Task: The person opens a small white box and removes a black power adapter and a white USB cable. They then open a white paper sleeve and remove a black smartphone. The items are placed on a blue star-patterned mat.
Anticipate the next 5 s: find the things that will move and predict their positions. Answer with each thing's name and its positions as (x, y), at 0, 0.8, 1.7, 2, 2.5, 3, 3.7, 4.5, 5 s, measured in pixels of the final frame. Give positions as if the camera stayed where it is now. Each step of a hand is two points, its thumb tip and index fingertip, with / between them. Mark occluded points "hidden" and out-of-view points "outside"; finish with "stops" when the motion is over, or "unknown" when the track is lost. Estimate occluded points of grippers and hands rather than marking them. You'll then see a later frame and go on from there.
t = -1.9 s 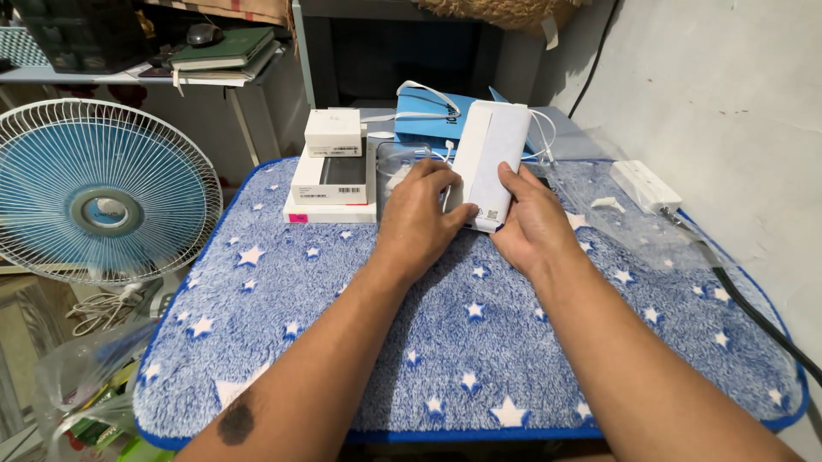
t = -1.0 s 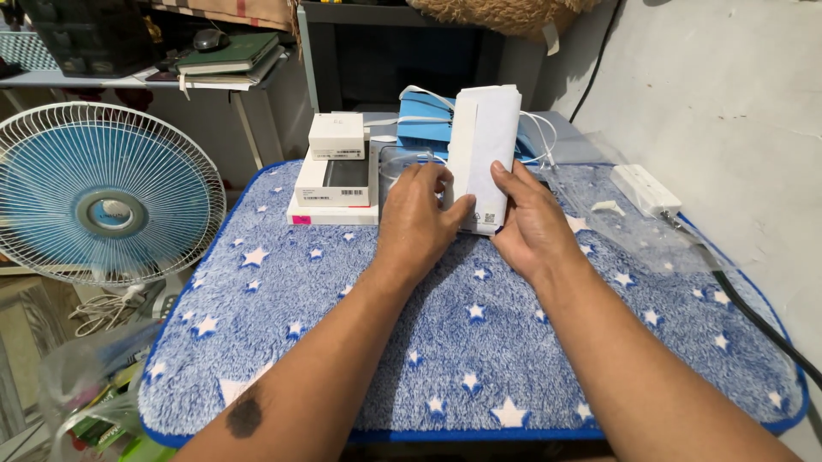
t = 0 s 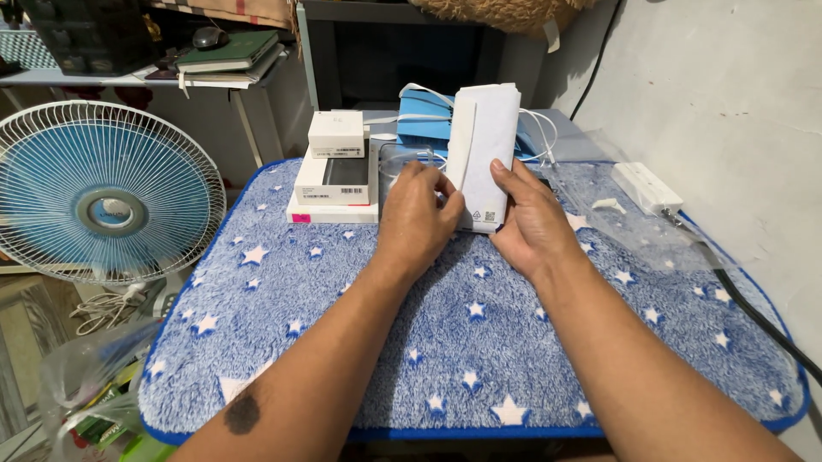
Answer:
left hand: (458, 194)/(444, 199) (443, 189)/(437, 194) (440, 189)/(430, 195) (439, 188)/(429, 196) (431, 184)/(423, 192) (420, 181)/(426, 178) (435, 174)/(444, 179) (454, 168)/(446, 168) (443, 162)/(442, 153)
right hand: (497, 162)/(481, 146) (499, 164)/(484, 149) (496, 163)/(482, 148) (497, 163)/(483, 149) (501, 161)/(484, 146) (512, 165)/(494, 156) (526, 163)/(498, 160) (516, 151)/(491, 158) (488, 153)/(479, 157)

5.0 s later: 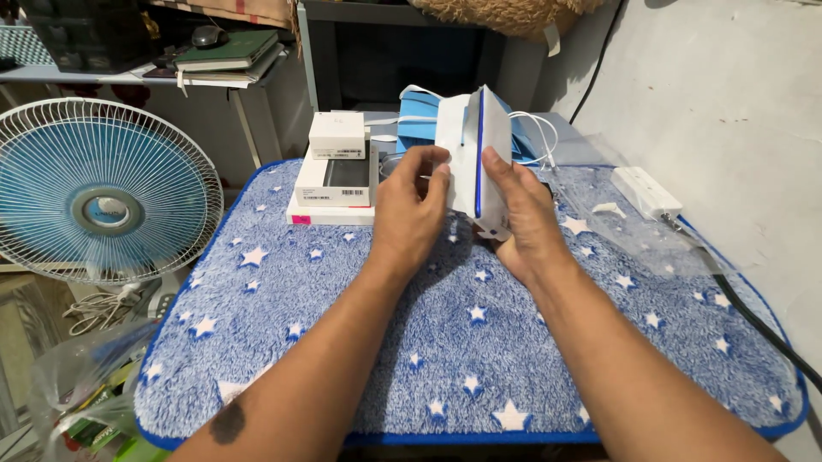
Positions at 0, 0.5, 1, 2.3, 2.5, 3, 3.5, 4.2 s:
white paper sleeve: (473, 159) (464, 157) (474, 153) (468, 166) (465, 172) (462, 172) (460, 174) (455, 172)
left hand: (446, 165)/(445, 156) (447, 159)/(446, 153) (446, 148)/(432, 116) (422, 153)/(431, 176) (417, 153)/(425, 178) (410, 155)/(421, 183) stops
right hand: (492, 157)/(482, 161) (471, 166)/(479, 161) (495, 157)/(467, 170) (488, 176)/(468, 169) (485, 181)/(472, 172) (480, 188)/(470, 175) (482, 185)/(472, 176) (490, 178)/(475, 168)

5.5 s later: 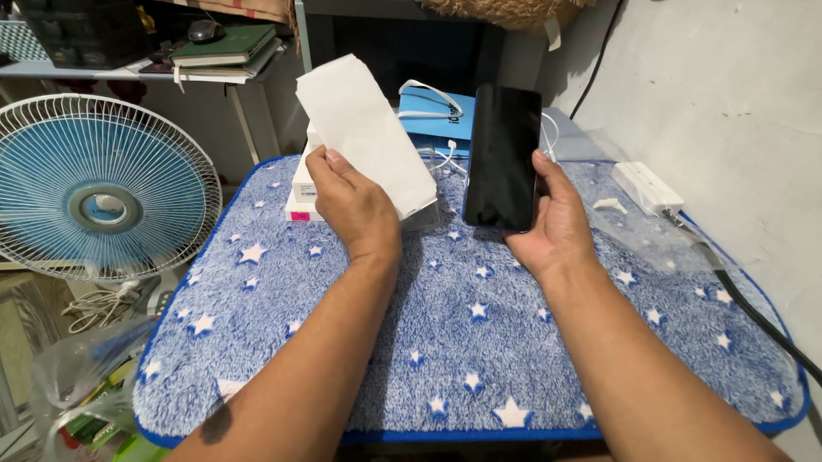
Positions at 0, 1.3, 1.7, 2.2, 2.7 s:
white paper sleeve: (367, 135) (397, 145) (440, 155) (396, 156) (398, 135)
black smartphone with blue edges: (503, 159) (496, 157) (488, 169) (457, 170) (491, 146)
left hand: (330, 149)/(334, 145) (370, 147)/(374, 159) (413, 149)/(421, 162) (382, 142)/(387, 156) (379, 145)/(386, 148)
right hand: (537, 154)/(520, 148) (512, 166)/(508, 156) (505, 165)/(502, 157) (504, 166)/(495, 163) (495, 184)/(492, 154)

